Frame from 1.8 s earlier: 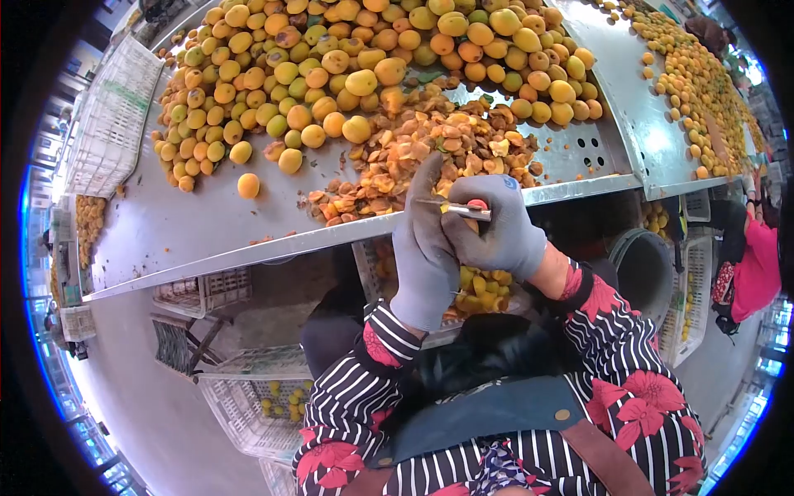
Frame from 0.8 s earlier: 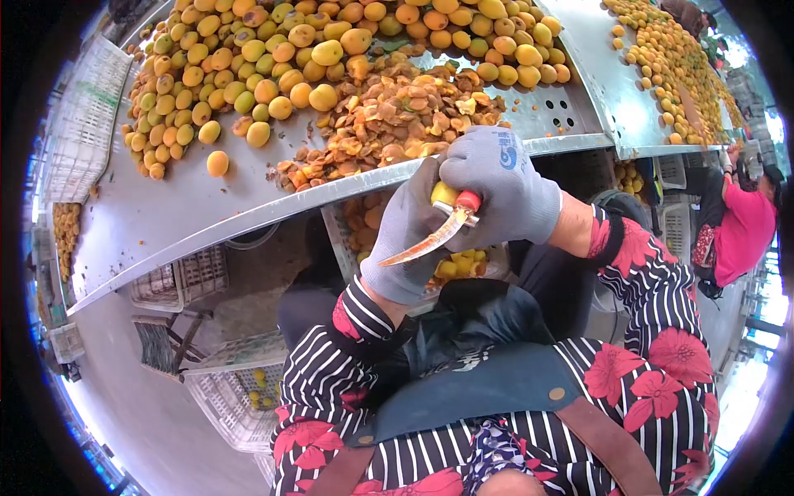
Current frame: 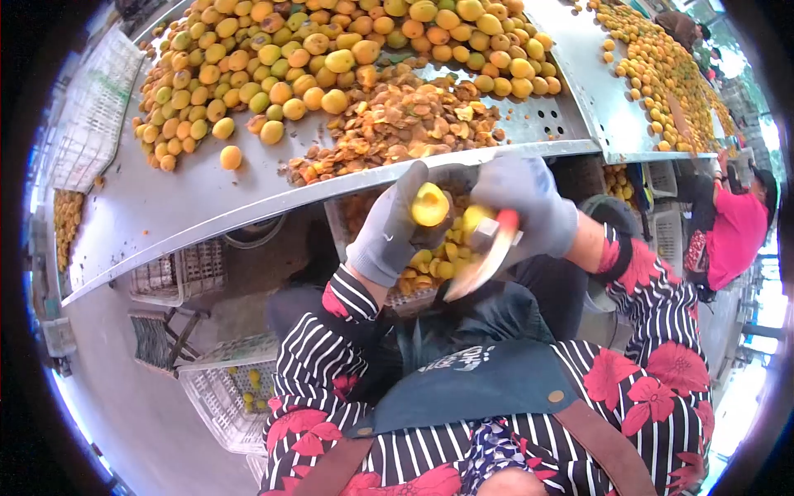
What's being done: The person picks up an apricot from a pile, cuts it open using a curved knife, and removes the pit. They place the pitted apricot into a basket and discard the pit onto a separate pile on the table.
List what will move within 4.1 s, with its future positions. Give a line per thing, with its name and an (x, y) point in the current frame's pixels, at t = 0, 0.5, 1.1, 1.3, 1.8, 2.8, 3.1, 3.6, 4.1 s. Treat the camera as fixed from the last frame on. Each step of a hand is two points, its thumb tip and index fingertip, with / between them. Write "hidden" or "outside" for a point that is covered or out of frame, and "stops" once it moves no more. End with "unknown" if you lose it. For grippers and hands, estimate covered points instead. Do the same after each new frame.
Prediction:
curved knife with red handle: (500, 242) (479, 149) (532, 77) (546, 70) (546, 87) (510, 92) (535, 80) (512, 77) (456, 120)
yellow apricot: (429, 206) (451, 195) (406, 159) (418, 158) (429, 162) (427, 157) (438, 157) (442, 160) (435, 138)
left hand: (415, 167)/(462, 187) (447, 217)/(423, 155) (417, 159)/(409, 133) (439, 163)/(427, 133) (453, 172)/(434, 142) (440, 162)/(428, 137) (455, 164)/(441, 143) (453, 166)/(435, 128) (434, 129)/(431, 117)
right hand: (478, 237)/(484, 213) (472, 153)/(442, 202) (503, 68)/(492, 105) (536, 48)/(516, 93) (543, 63)/(506, 108) (502, 65)/(486, 99) (528, 56)/(507, 103) (498, 51)/(482, 100) (492, 43)/(476, 73)

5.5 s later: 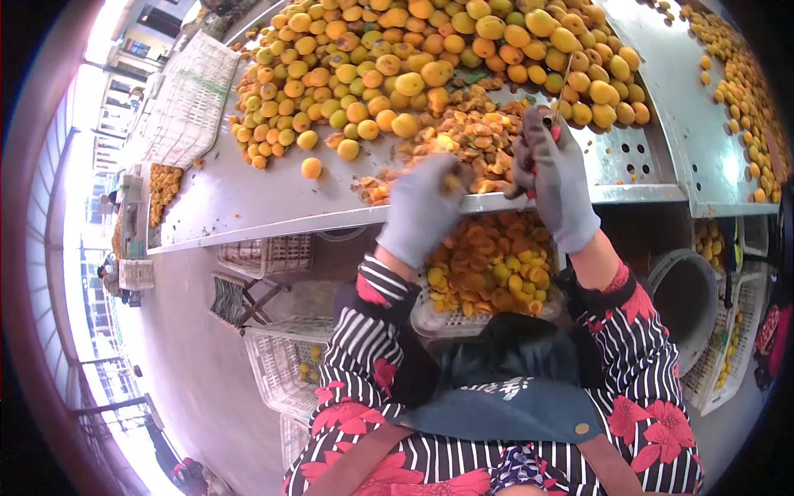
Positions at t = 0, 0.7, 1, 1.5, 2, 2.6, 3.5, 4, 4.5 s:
curved knife with red handle: (555, 124) (486, 162) (507, 131) (491, 150) (478, 157) (467, 144) (461, 168) stops
yellow apricot: (347, 150) (358, 146) (427, 140) (458, 154) (449, 158) (442, 156) (430, 147) (431, 151) (429, 154)
left hand: (465, 178)/(453, 161) (367, 147)/(349, 135) (436, 160)/(426, 122) (454, 156)/(465, 134) (450, 159)/(457, 139) (442, 158)/(441, 134) (414, 145)/(436, 131) (423, 142)/(432, 117) (418, 146)/(426, 113)
right hand: (538, 110)/(527, 131) (468, 171)/(486, 165) (501, 145)/(486, 168) (481, 163)/(475, 172) (467, 167)/(481, 171) (462, 157)/(464, 189) (457, 185)/(464, 174) (452, 191)/(460, 184) (453, 193)/(457, 190)

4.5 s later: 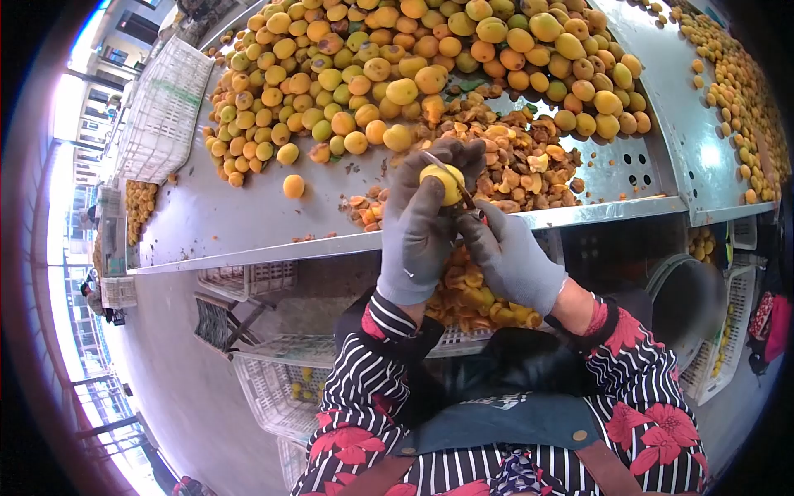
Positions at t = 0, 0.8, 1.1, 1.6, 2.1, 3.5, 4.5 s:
curved knife with red handle: (466, 197) (471, 206) (470, 212) (475, 209) (477, 218) (468, 209) (504, 201)
yellow apricot: (442, 185) (441, 188) (438, 191) (452, 193) (449, 195) (447, 199) (488, 232)
left hand: (433, 178)/(434, 132) (428, 181)/(442, 137) (437, 190)/(434, 133) (436, 191)/(448, 140) (467, 193)/(417, 133) (477, 205)/(433, 157) (500, 257)/(484, 163)
right hand: (464, 224)/(465, 218) (466, 227)/(465, 215) (466, 233)/(468, 212) (467, 234)/(468, 215) (470, 233)/(474, 224) (465, 236)/(468, 227) (479, 224)/(498, 220)

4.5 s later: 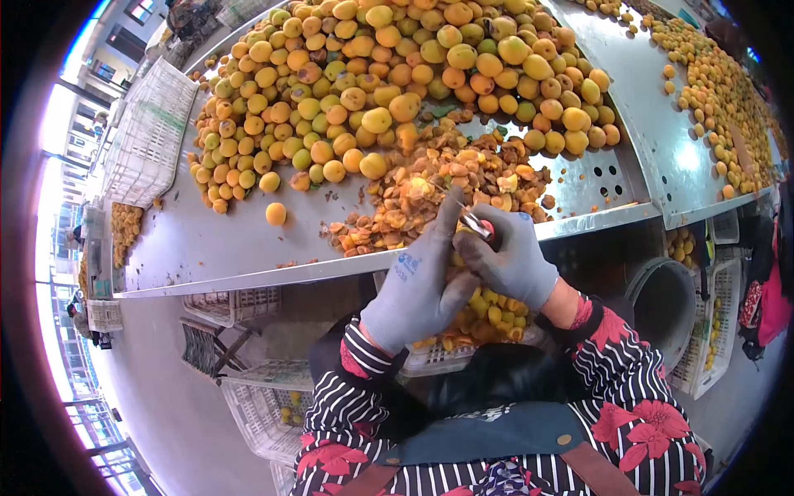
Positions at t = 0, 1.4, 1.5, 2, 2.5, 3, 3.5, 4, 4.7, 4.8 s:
curved knife with red handle: (473, 222) (457, 285) (458, 296) (472, 331) (491, 272) (567, 172) (553, 176) (563, 165) stops
yellow apricot: (458, 252) (450, 269) (450, 278) (461, 307) (434, 256) (441, 245) (448, 237) (455, 227) (466, 222) (466, 223)
left hand: (471, 275)/(450, 188) (477, 289)/(471, 254) (479, 295)/(470, 261) (468, 299)/(482, 276) (430, 253)/(442, 235) (443, 257)/(454, 218) (461, 251)/(456, 217) (474, 236)/(460, 205) (478, 229)/(465, 205) (477, 230)/(463, 205)
right hand: (449, 245)/(468, 240) (441, 290)/(458, 269) (445, 296)/(458, 276) (475, 319)/(475, 298) (468, 282)/(471, 263) (551, 154)/(533, 204) (546, 146)/(525, 192) (554, 142)/(521, 187) (545, 137)/(515, 190) (543, 138)/(515, 188)

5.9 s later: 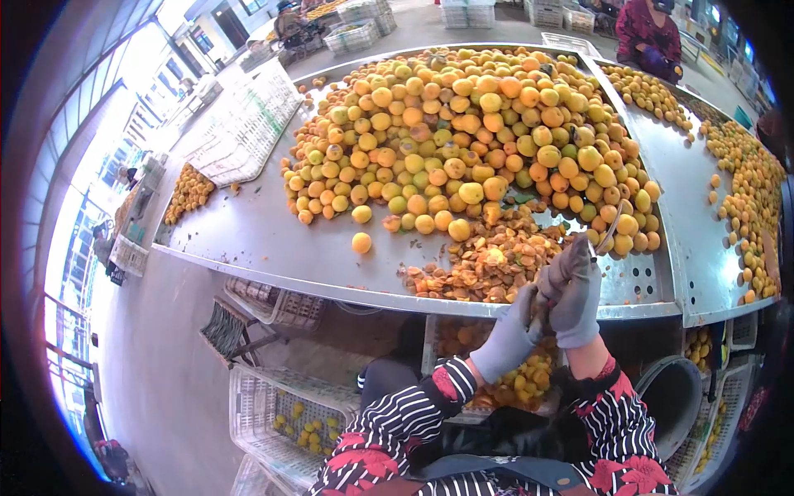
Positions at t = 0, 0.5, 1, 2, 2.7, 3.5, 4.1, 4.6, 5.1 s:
curved knife with red handle: (593, 252) (586, 260) (593, 269) (626, 272) (604, 259) (593, 255) (609, 255) (600, 256) (601, 257)
yellow apricot: hidden hidden hidden (529, 302) (524, 306) (534, 308) (512, 293) (492, 260) (485, 265)
left hand: (544, 312)/(539, 290) (554, 327)/(547, 287) (546, 321)/(538, 284) (542, 310)/(539, 287) (534, 311)/(530, 292) (537, 319)/(539, 290) (510, 274)/(522, 284) (488, 257)/(498, 250) (504, 261)/(489, 269)
right hand: (587, 238)/(572, 273) (571, 244)/(561, 275) (576, 250)/(563, 282) (625, 242)/(595, 280) (596, 234)/(579, 272) (582, 235)/(576, 266) (598, 235)/(591, 270) (585, 238)/(580, 272) (587, 238)/(581, 273)

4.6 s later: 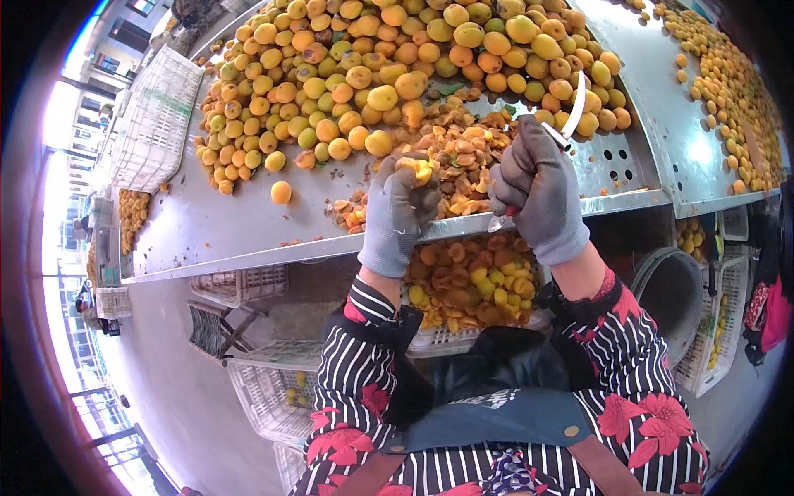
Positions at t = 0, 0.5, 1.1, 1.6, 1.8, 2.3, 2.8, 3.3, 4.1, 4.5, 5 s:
curved knife with red handle: (558, 140) (560, 141) (501, 149) (498, 136) (490, 150) (469, 159) (453, 173) (440, 168) (442, 183) (442, 195) (485, 342)
yellow apricot: (378, 143) (378, 143) (378, 142) (434, 161) (451, 171) (428, 170) (425, 177) (416, 177) (411, 167) (413, 182) (454, 369)
left hand: (408, 168)/(421, 156) (433, 168)/(420, 181) (371, 151)/(367, 129) (447, 177)/(434, 137) (474, 193)/(454, 134) (426, 176)/(431, 140) (418, 171)/(428, 152) (410, 172)/(410, 143) (387, 166)/(419, 150) (402, 180)/(416, 155) (424, 400)/(467, 300)
right hand: (531, 117)/(534, 166) (533, 118)/(537, 167) (491, 147)/(476, 165) (491, 154)/(473, 164) (486, 166)/(466, 169) (465, 174)/(454, 186) (444, 187)/(452, 188) (445, 174)/(438, 222) (434, 197)/(445, 194) (434, 213)/(440, 207) (476, 364)/(478, 340)

